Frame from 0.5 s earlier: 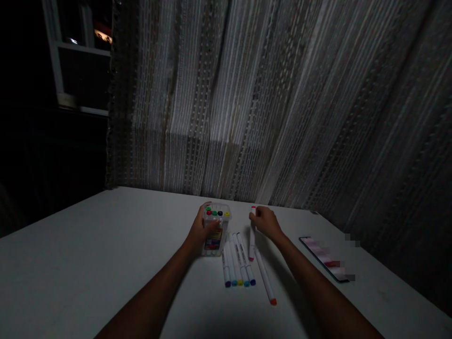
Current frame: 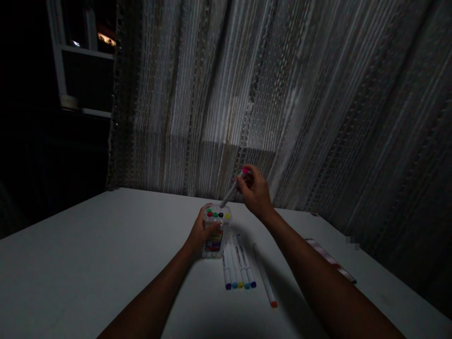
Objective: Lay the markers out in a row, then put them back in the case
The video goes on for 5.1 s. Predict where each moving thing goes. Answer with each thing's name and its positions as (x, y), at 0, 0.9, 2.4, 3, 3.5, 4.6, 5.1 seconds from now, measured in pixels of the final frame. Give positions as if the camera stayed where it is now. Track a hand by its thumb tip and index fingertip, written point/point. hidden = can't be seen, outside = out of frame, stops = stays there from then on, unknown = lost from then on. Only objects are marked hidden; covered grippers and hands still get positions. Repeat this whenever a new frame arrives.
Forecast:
white marker with pink cap: (234, 188) hidden hidden hidden (212, 232) stops
right hand: (237, 177)/(238, 169) (212, 208)/(209, 211) (206, 210)/(204, 211) (207, 207)/(208, 217) (216, 212)/(214, 221) (215, 216)/(212, 220) (213, 215)/(213, 221)

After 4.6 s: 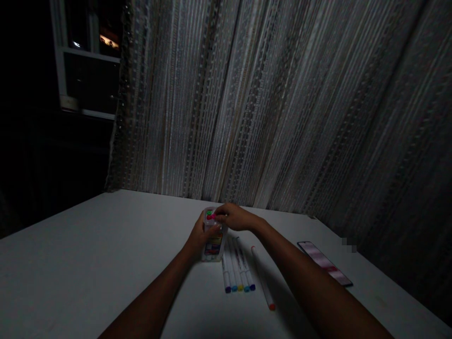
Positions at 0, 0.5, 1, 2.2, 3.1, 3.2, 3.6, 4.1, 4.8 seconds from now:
white marker with orange cap: (262, 277) (262, 277) (262, 277) (262, 277) (262, 277) (262, 277) (263, 278) (255, 271) (244, 192)
right hand: (216, 218)/(213, 222) (213, 217)/(213, 223) (218, 214)/(218, 223) (218, 217)/(216, 223) (229, 204)/(226, 211) (238, 211)/(235, 218) (251, 248)/(249, 246) (247, 243)/(244, 244) (254, 177)/(252, 176)

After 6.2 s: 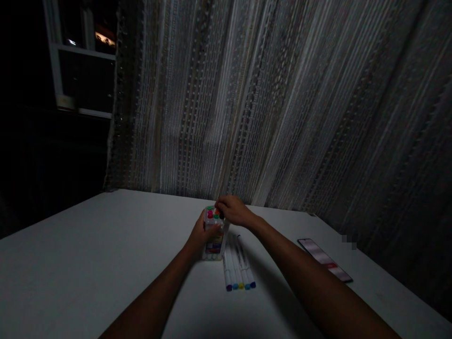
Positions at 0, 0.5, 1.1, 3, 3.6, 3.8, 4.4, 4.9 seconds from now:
white marker with dark blue cap: (246, 260) (246, 260) (246, 260) (254, 258) (233, 187) (220, 195) (217, 219) (216, 222)
right hand: (217, 204)/(214, 211) (219, 201)/(213, 206) (222, 214)/(218, 218) (246, 244)/(244, 238) (237, 175)/(239, 178) (224, 185)/(226, 185) (214, 205)/(212, 208) (214, 206)/(210, 209)

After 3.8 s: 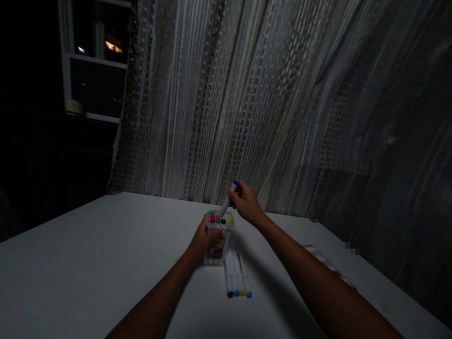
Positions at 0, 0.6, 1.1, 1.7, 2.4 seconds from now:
white marker with dark blue cap: (227, 202) (221, 224) (220, 228) (219, 232) hidden
right hand: (229, 191)/(230, 191) (217, 210)/(216, 213) (218, 211)/(214, 214) (224, 212)/(218, 208) (221, 212)/(216, 213)

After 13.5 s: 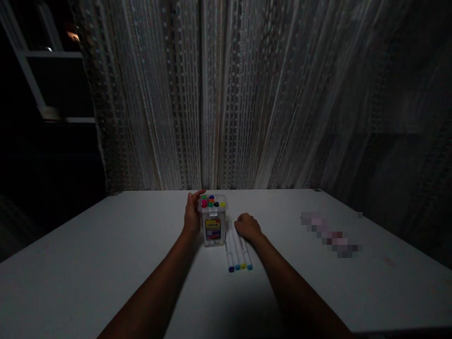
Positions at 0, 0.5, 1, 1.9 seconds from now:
left hand: (191, 193)/(205, 193) (195, 202)/(207, 201) stops

